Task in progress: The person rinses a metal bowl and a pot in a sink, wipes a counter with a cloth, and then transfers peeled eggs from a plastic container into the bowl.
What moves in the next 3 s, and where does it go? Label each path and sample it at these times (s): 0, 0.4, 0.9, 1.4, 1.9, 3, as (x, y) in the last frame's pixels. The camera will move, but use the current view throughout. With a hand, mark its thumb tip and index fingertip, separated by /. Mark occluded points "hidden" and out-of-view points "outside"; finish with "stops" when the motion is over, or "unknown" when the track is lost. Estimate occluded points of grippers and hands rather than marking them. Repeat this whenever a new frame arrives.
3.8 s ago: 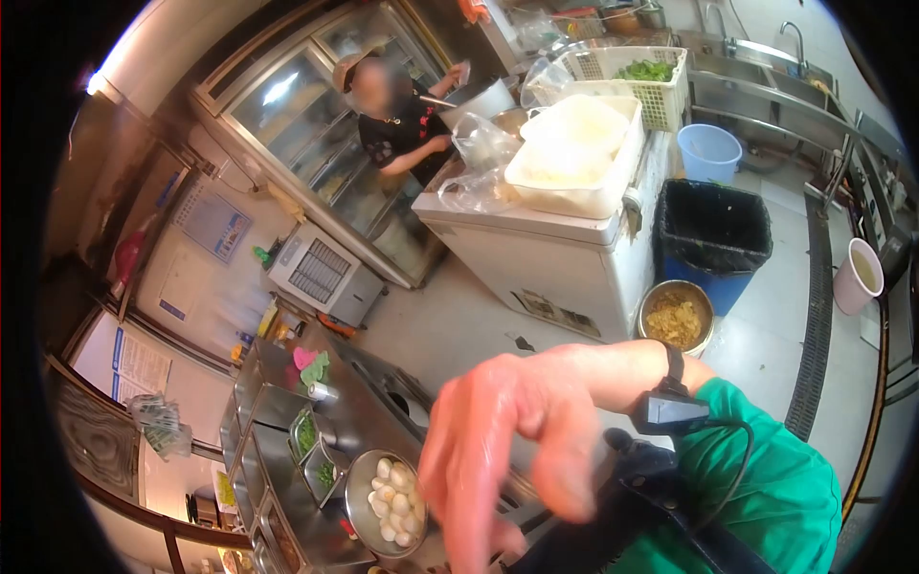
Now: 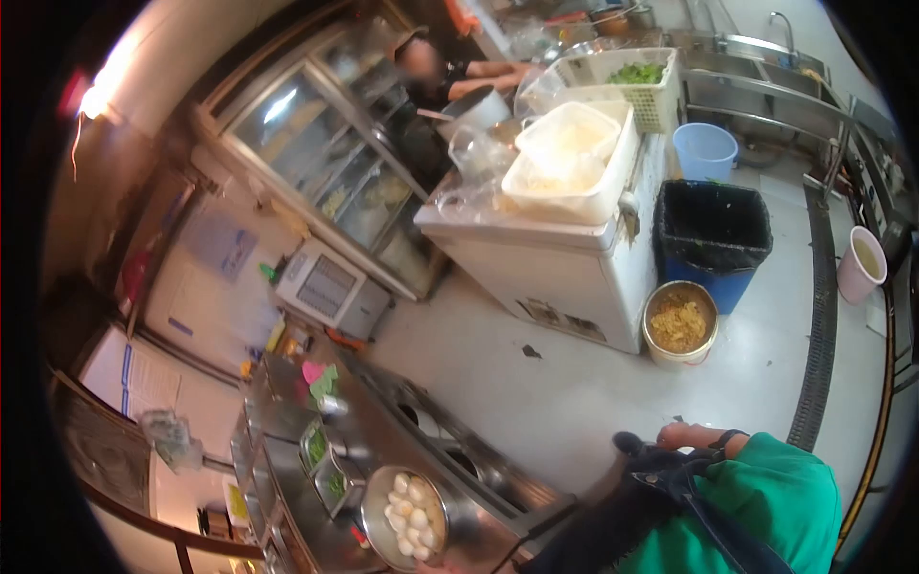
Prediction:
metal bowl of peeled eggs: (404, 518) (320, 524) (308, 454) (336, 481) (380, 423) (319, 310)
left hand: (445, 565)/(421, 567) (419, 559)/(418, 560) (414, 560)/(413, 560) (414, 560)/(411, 560) (395, 470)/(396, 469) (322, 338)/(325, 335)
right hand: (659, 446)/(660, 445) (665, 442)/(667, 444) (571, 402)/(572, 404) (379, 456)/(388, 461) (372, 379)/(382, 382) (326, 284)/(331, 286)

